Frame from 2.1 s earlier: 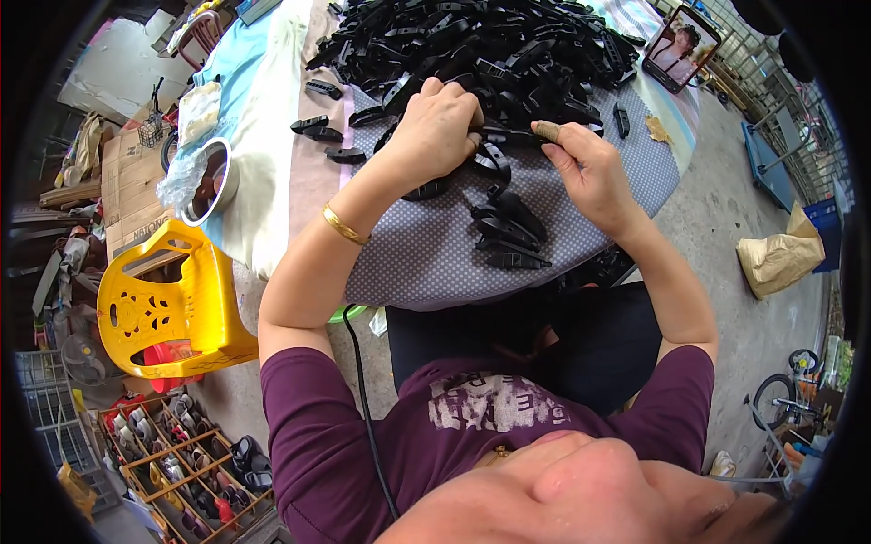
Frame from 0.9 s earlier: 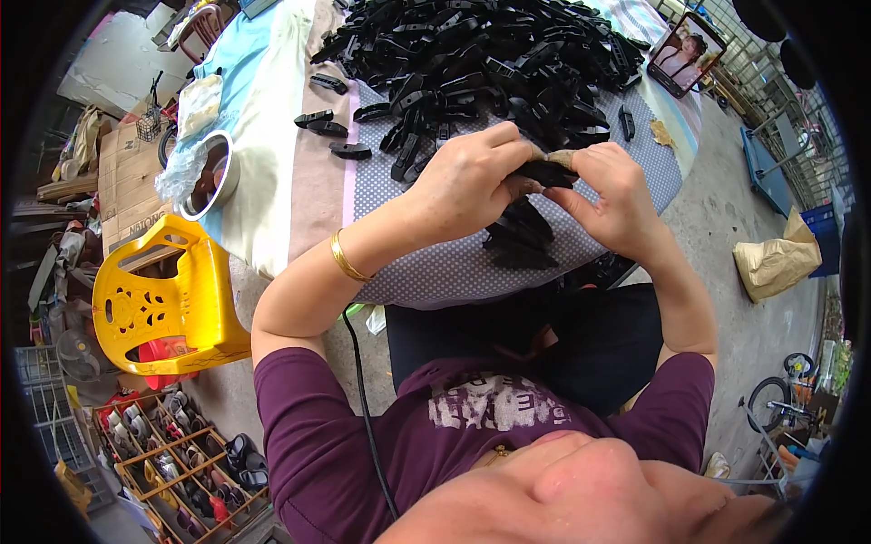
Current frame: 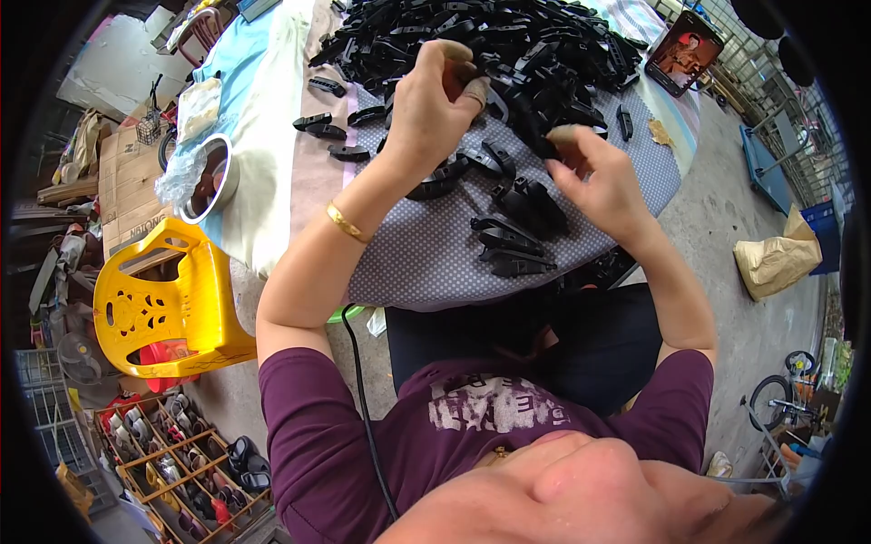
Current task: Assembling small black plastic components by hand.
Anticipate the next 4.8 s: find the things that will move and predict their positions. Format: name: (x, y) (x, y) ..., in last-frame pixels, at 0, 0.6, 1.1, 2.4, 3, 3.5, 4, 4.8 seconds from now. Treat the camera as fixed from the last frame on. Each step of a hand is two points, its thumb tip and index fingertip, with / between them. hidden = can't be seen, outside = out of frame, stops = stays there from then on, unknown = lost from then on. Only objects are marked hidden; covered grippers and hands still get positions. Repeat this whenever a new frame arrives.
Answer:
black plastic clip piece: (470, 79) (524, 140) (541, 146) (522, 194) hidden hidden hidden hidden
black plastic clip piece: (543, 147) (552, 154) (561, 166) (528, 199) hidden hidden hidden hidden
black plastic clip piece: hidden hidden hidden hidden (481, 84) (516, 149) (520, 150) (538, 157)
black plastic clip piece: hidden hidden hidden hidden (531, 147) (541, 160) (550, 161) (549, 161)
left hand: (479, 86)/(472, 69) (527, 153)/(528, 128) (540, 172)/(543, 133) (474, 107)/(500, 75) (482, 113)/(475, 85) (523, 185)/(528, 138) (519, 175)/(530, 137) (535, 177)/(544, 131)
right hand: (553, 166)/(549, 136) (553, 166)/(558, 149) (550, 184)/(552, 135) (541, 210)/(533, 184) (543, 162)/(529, 138) (552, 175)/(549, 147) (543, 177)/(548, 147) (550, 184)/(551, 147)

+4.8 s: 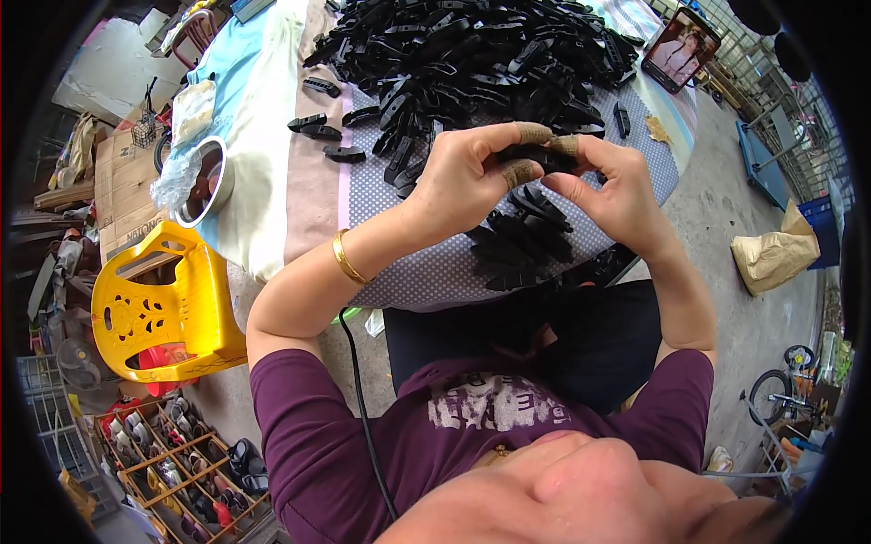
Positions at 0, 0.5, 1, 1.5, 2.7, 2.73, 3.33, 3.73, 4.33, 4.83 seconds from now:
black plastic clip piece: (536, 156) (526, 187) (538, 195) (538, 195) hidden hidden hidden hidden hidden hidden
black plastic clip piece: (547, 160) (530, 190) (541, 197) (541, 197) hidden hidden hidden hidden hidden hidden
black plastic clip piece: hidden hidden (546, 154) (571, 144) (557, 143) (557, 143) (571, 151) (555, 201) (543, 195) (543, 195)
black plastic clip piece: hidden hidden hidden (519, 147) (541, 143) (541, 143) (555, 146) (553, 195) (555, 186) (555, 186)
left hand: (533, 177)/(542, 130) (486, 162)/(496, 147) (496, 119)/(509, 109) (501, 153)/(519, 136) (551, 164)/(552, 125) (552, 165)/(551, 124) (550, 167)/(567, 121) (567, 205)/(572, 190) (508, 95)/(508, 104) (524, 121)/(514, 98)
right hand: (548, 184)/(548, 146) (547, 209)/(550, 187) (553, 159)/(552, 142) (565, 159)/(577, 139) (568, 149)/(573, 129) (567, 151)/(573, 130) (566, 170)/(559, 141) (542, 92)/(561, 53) (548, 139)/(544, 102) (553, 120)/(547, 90)

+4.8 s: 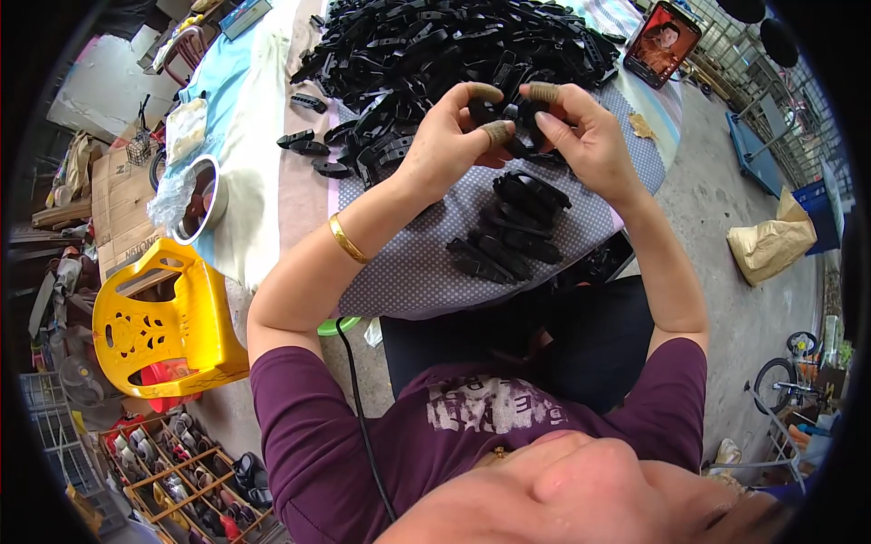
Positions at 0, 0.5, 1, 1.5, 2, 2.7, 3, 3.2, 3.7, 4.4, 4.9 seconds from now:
black plastic clip piece: (486, 113) (511, 119) (527, 137) (531, 197) (537, 195) (537, 195) (537, 195) (537, 195) hidden hidden hidden
black plastic clip piece: (529, 120) (536, 119) (545, 140) (540, 200) (542, 200) (542, 200) (542, 200) (542, 200) hidden hidden hidden
black plastic clip piece: hidden hidden hidden (507, 124) (501, 136) (517, 128) (517, 127) (521, 130) (534, 179) hidden hidden
black plastic clip piece: hidden hidden hidden (546, 82) (542, 124) (551, 131) (542, 132) (543, 133) (539, 180) hidden hidden
black plastic clip piece: hidden hidden hidden hidden hidden hidden hidden hidden hidden (470, 101) (516, 140)
black plastic clip piece: hidden hidden hidden hidden hidden hidden hidden hidden hidden (553, 132) (532, 142)
left hand: (504, 126)/(494, 103) (513, 125)/(514, 110) (523, 150)/(533, 116) (538, 186)/(539, 181) (511, 142)/(512, 110) (506, 117)/(518, 115) (516, 133)/(521, 109) (520, 140)/(522, 108) (516, 148)/(503, 122) (490, 111)/(484, 92) (505, 135)/(517, 130)
right hand: (534, 123)/(526, 94) (535, 124)/(537, 116) (540, 164)/(536, 129) (536, 81)/(539, 62) (534, 146)/(528, 106) (530, 137)/(525, 117) (532, 154)/(527, 123) (535, 153)/(532, 132) (517, 85)/(509, 66) (559, 139)/(561, 123) (546, 137)/(530, 126)

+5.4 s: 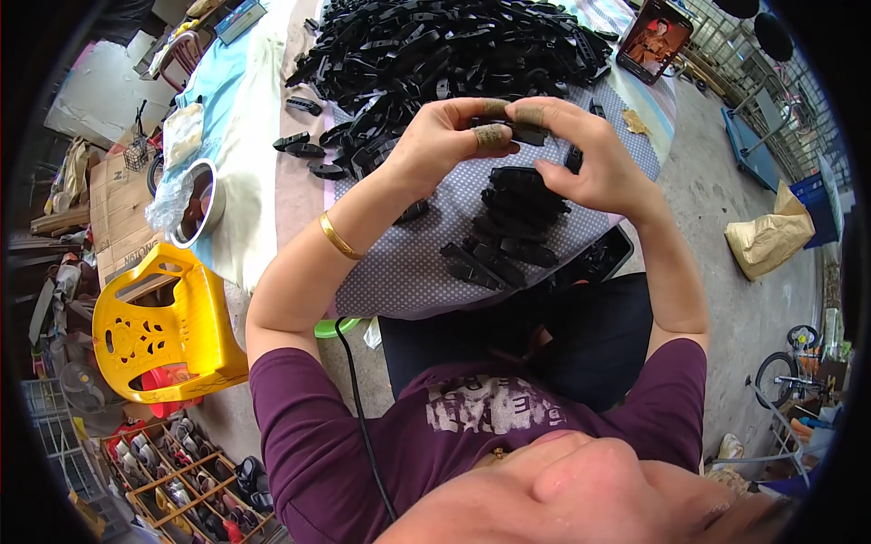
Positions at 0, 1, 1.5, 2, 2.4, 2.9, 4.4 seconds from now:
black plastic clip piece: (517, 131) (524, 181) (524, 181) hidden hidden hidden hidden
black plastic clip piece: hidden (507, 101) (499, 97) (533, 131) (523, 115) (521, 128) (526, 176)
left hand: (506, 132)/(513, 116) (538, 185)/(546, 158) (502, 117)/(495, 96) (505, 145)/(520, 129) (492, 109)/(507, 124) (514, 140)/(508, 130) (494, 125)/(496, 111)
right hand: (541, 153)/(517, 115) (516, 109)/(511, 86) (514, 99)/(500, 75) (551, 134)/(535, 113) (535, 126)/(524, 98) (526, 133)/(523, 95) (578, 128)/(580, 115)

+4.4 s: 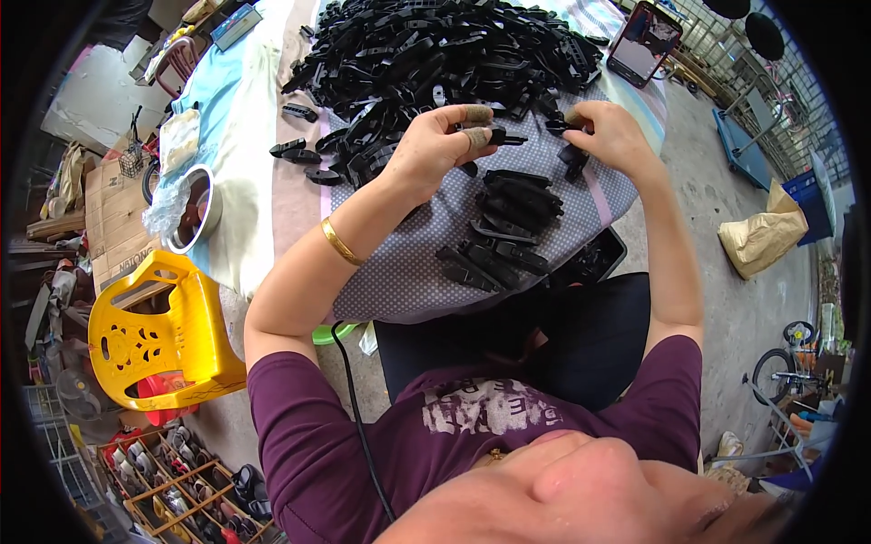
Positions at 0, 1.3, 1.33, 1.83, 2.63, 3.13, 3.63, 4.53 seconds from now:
black plastic clip piece: (501, 137) (500, 136) (501, 137) (524, 181) hidden hidden hidden hidden
black plastic clip piece: (562, 126) (524, 138) (522, 139) (531, 182) hidden hidden hidden hidden
black plastic clip piece: hidden hidden hidden (552, 74) (498, 131) (503, 139) (516, 143) hidden
left hand: (487, 131)/(489, 116) (505, 154)/(516, 107) (507, 156)/(518, 108) (523, 171)/(519, 123) (495, 144)/(498, 119) (508, 150)/(515, 125) (509, 161)/(529, 126) (544, 358)/(574, 342)
right hand: (570, 132)/(571, 119) (533, 151)/(527, 124) (537, 147)/(528, 123) (560, 83)/(560, 72) (520, 134)/(509, 111) (523, 141)/(513, 118) (537, 153)/(533, 139) (550, 42)/(574, 33)

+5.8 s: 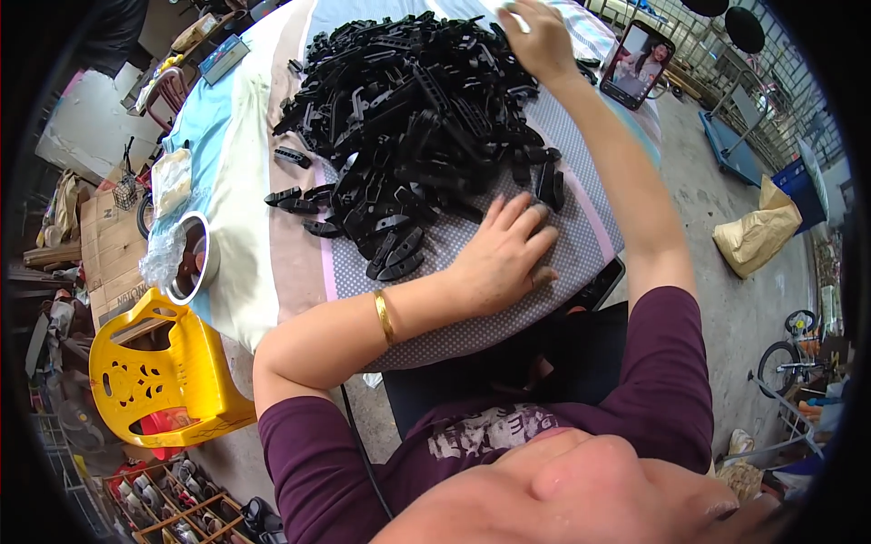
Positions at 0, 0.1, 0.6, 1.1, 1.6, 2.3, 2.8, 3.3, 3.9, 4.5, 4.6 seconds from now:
heap of black plastic parts: (411, 116) (425, 114) (406, 119) (406, 127) (418, 147) stops
black plastic clip piece: hidden hidden hidden hidden hidden (537, 243) (522, 229) (535, 228) (538, 267) stops
black plastic clip piece: hidden hidden hidden hidden (572, 200) (568, 199) (541, 222) (549, 230) (542, 266) stops
black plastic clip piece: hidden hidden hidden hidden hidden hidden hidden hidden (416, 152) (490, 249) (490, 247)
black plastic clip piece: hidden hidden hidden hidden hidden hidden hidden hidden (544, 188) (549, 226) (551, 211)
left hand: (544, 277)/(547, 233) (546, 278)/(552, 234) (548, 279)/(554, 234) (545, 268)/(547, 225) (519, 215)/(513, 192) (520, 238)/(525, 221) (519, 223)/(525, 210) (521, 238)/(533, 194) (428, 158)/(404, 138) (523, 201)/(527, 210) (526, 206)/(527, 209)
right hand: (486, 20)/(496, 13) (520, 25)/(537, 16) (500, 36)/(517, 48) (411, 60)/(434, 54) (511, 74)/(501, 62) (577, 198)/(561, 182) (541, 228)/(533, 210) (548, 252)/(542, 218) (551, 198)/(550, 175) (543, 241)/(547, 217) (546, 234)/(549, 209)

